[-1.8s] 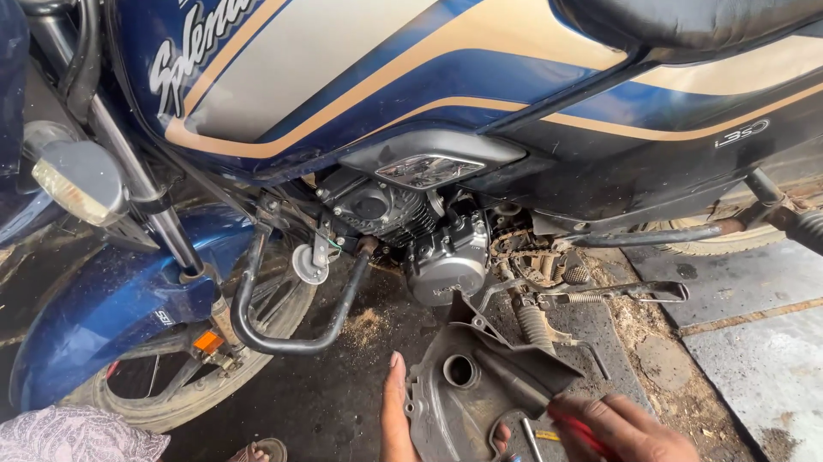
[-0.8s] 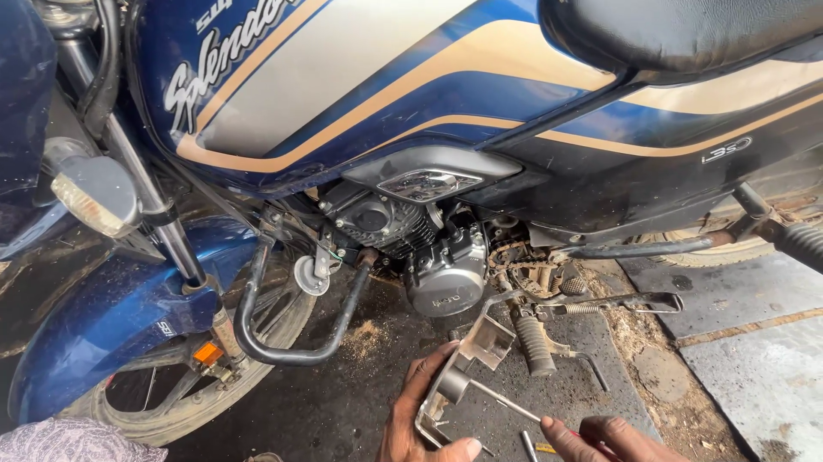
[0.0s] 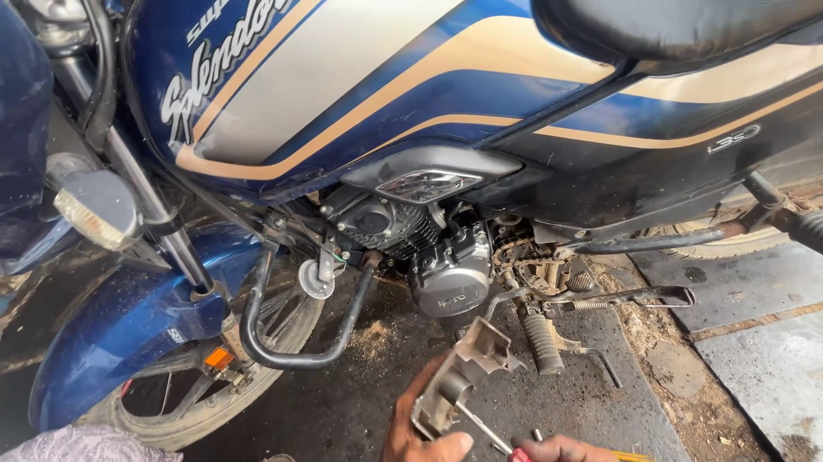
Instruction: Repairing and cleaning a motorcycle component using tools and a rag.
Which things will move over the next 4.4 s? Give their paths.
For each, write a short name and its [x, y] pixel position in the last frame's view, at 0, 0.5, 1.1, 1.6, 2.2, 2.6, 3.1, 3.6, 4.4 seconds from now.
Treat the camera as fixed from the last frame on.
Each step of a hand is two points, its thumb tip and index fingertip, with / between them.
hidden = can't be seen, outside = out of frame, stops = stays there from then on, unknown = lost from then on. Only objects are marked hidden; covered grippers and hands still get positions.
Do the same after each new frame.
grey metal sprocket cover: [460, 379] [464, 341] [417, 374] [395, 334] [410, 340] [428, 373] [441, 366] [468, 372] [516, 410]
red-handled screwdriver: [507, 448] [534, 408] outside stops
dirty olive-grey rag: hidden outside outside outside outside [689, 365] [585, 447] outside [545, 457]
left hand: [457, 438]/[456, 353] [458, 405]/[444, 329] [457, 395]/[417, 349] [417, 372]/[406, 342] [425, 369]/[416, 344] [396, 371]/[428, 363] [422, 389]/[431, 376] [456, 419]/[462, 380] outside/[517, 417]
right hand: [537, 457]/[536, 451] [562, 425]/[555, 419] outside outside/[588, 448] [796, 401]/[782, 386] [748, 414]/[732, 379] [651, 407]/[645, 377] [595, 425]/[597, 397] outside/[512, 453]

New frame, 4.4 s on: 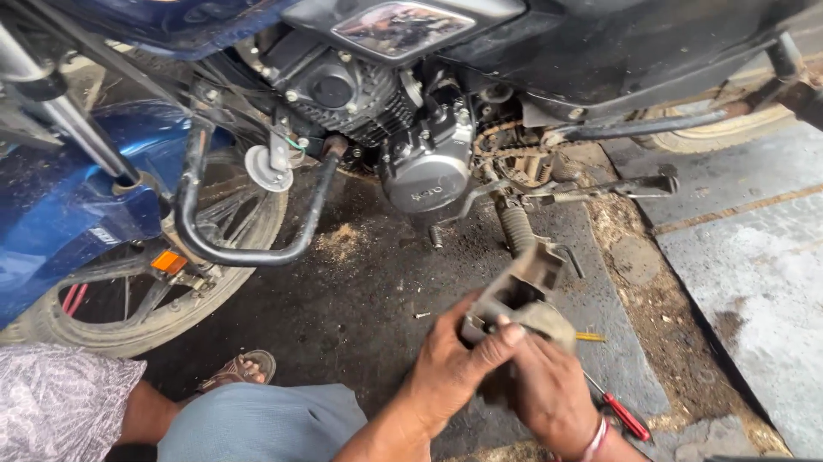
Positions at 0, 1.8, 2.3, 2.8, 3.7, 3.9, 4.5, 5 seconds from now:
grey metal sprocket cover: [517, 289] [479, 266] [500, 264] [520, 277] [531, 303] [506, 288] [515, 299] [538, 296]
dirty olive-grey rag: [538, 334] [602, 305] [571, 301] [522, 311] [535, 333] [528, 322] [554, 306] [536, 369]
left hand: [515, 341]/[514, 298] [415, 267]/[463, 253] [455, 297]/[477, 255] [502, 299]/[507, 279] [515, 303]/[514, 287] [474, 268]/[489, 282] [490, 286]/[500, 290] [532, 314]/[525, 303]
right hand: [511, 364]/[502, 333] [610, 310]/[607, 296] [569, 345]/[578, 325] [504, 355]/[504, 323] [528, 357]/[518, 324] [523, 346]/[516, 313] [516, 346]/[506, 312] [536, 322]/[529, 314]

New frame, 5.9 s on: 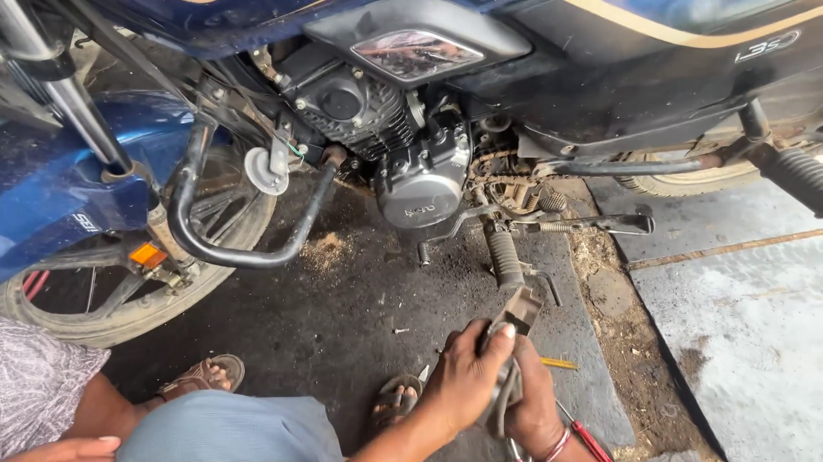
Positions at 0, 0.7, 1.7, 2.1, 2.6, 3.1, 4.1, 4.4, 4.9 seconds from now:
grey metal sprocket cover: [512, 331] [509, 348] [522, 343] [529, 342] [468, 284] [479, 293] [479, 304] [500, 288] [459, 272]
dirty olive-grey rag: [507, 391] [490, 417] [507, 406] [533, 383] [567, 326] [520, 322] [534, 355] [507, 344] [523, 371]
left hand: [509, 329]/[507, 343] [488, 314]/[511, 342] [512, 341]/[516, 351] [538, 399]/[519, 316] [405, 279]/[450, 257] [430, 304]/[443, 295] [422, 287]/[473, 281] [439, 293]/[486, 301] [405, 283]/[442, 284]
right hand: [492, 375]/[496, 341] [502, 373]/[503, 337] [498, 387]/[500, 355] [529, 350]/[513, 341] [612, 336]/[598, 321] [505, 352]/[506, 319] [574, 351]/[576, 316] [466, 383]/[470, 353] [518, 360]/[513, 338]

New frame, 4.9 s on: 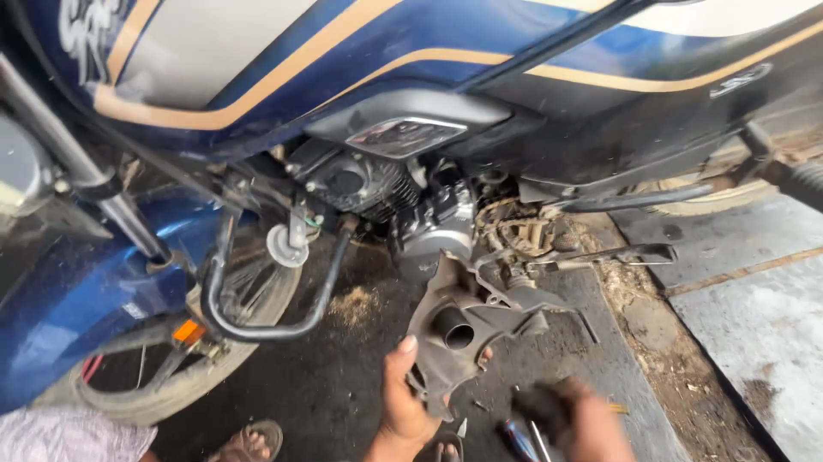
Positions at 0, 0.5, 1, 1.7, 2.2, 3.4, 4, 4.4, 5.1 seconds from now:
grey metal sprocket cover: [460, 327] [474, 329] [493, 331] [479, 341] [486, 353] [485, 329] [458, 375] [463, 397] [459, 380]
dirty olive-grey rag: [547, 417] [516, 404] [514, 393] [562, 381] [561, 381] [512, 407] [540, 368] [497, 413] [578, 415]
left hand: [409, 346]/[445, 341] [420, 361]/[463, 313] [452, 344]/[474, 338] [432, 336]/[468, 334] [451, 348]/[477, 351] [447, 381]/[416, 296] [474, 371]/[479, 318] [478, 401]/[487, 328] [465, 410]/[486, 313]
right hand: [539, 405]/[532, 382] [528, 385]/[518, 365] [476, 434]/[466, 406] [550, 397]/[539, 379] [513, 387]/[511, 368] [515, 397]/[519, 379] [545, 391]/[539, 355] [499, 429]/[486, 404] [599, 406]/[595, 413]

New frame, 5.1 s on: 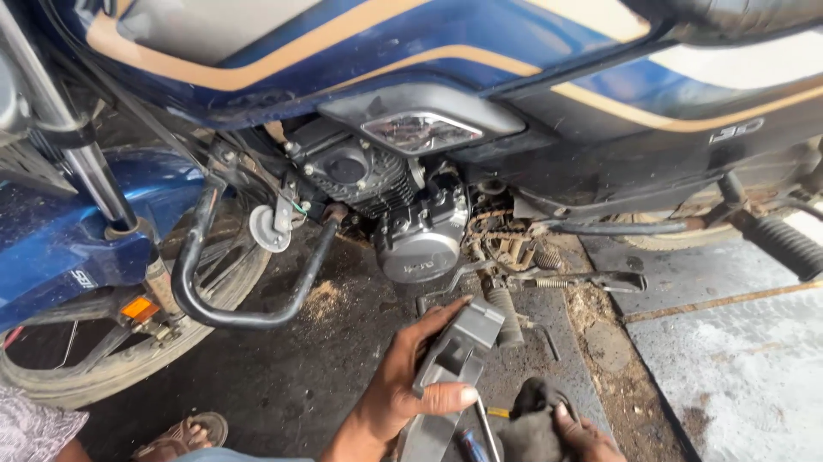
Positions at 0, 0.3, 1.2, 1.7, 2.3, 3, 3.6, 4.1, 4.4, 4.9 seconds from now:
grey metal sprocket cover: [450, 372] [453, 373] [522, 418] [458, 375] [434, 380] [447, 385] [455, 399] [455, 387] [455, 400] [460, 386]
dirty olive-grey rag: [534, 424] hidden hidden [577, 380] [601, 389] [496, 385] [483, 408] [472, 408] [479, 394] [471, 415]
left hand: [460, 400]/[479, 310] [460, 394]/[479, 313] [530, 457]/[503, 363] [463, 395]/[475, 328] [429, 352]/[456, 315] [472, 367]/[470, 336] [475, 372]/[471, 364] [472, 373]/[466, 372] [475, 374]/[473, 376] [473, 372]/[473, 372]

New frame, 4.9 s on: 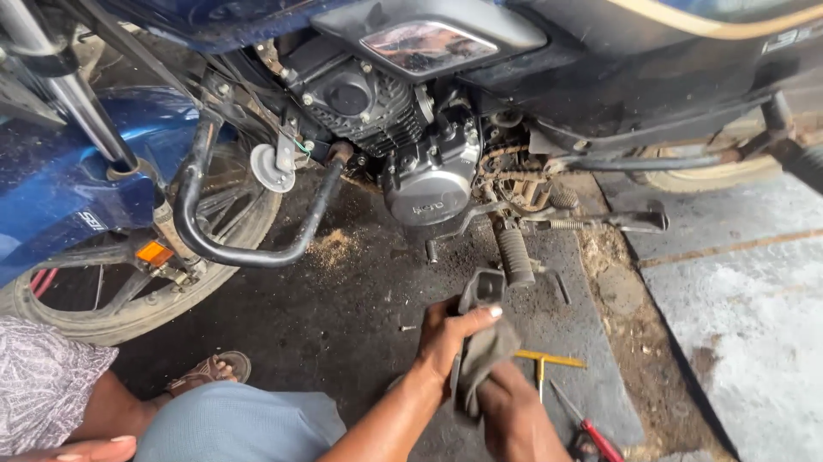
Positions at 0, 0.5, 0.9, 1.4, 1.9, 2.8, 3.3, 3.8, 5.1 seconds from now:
grey metal sprocket cover: [476, 327] [471, 331] [470, 334] [453, 312] [451, 316] [421, 356] [463, 381] [426, 318] [503, 377]
dirty olive-grey rag: [486, 357] [481, 388] [484, 367] [552, 327] [555, 324] [521, 368] [559, 378] hidden [544, 376]
left hand: [489, 314]/[489, 314] [489, 312]/[481, 316] [490, 317]/[492, 329] [445, 283]/[487, 285] [434, 319]/[468, 284] [453, 323]/[473, 312] [465, 387]/[495, 357] [428, 332]/[473, 313] [536, 376]/[518, 357]
right hand: [481, 399]/[467, 374] [476, 429]/[469, 405] [490, 407]/[465, 376] [592, 321]/[583, 321] [589, 314]/[577, 307] [553, 344]/[541, 342] [583, 322]/[560, 329] [498, 382]/[506, 347] [510, 404]/[503, 367]

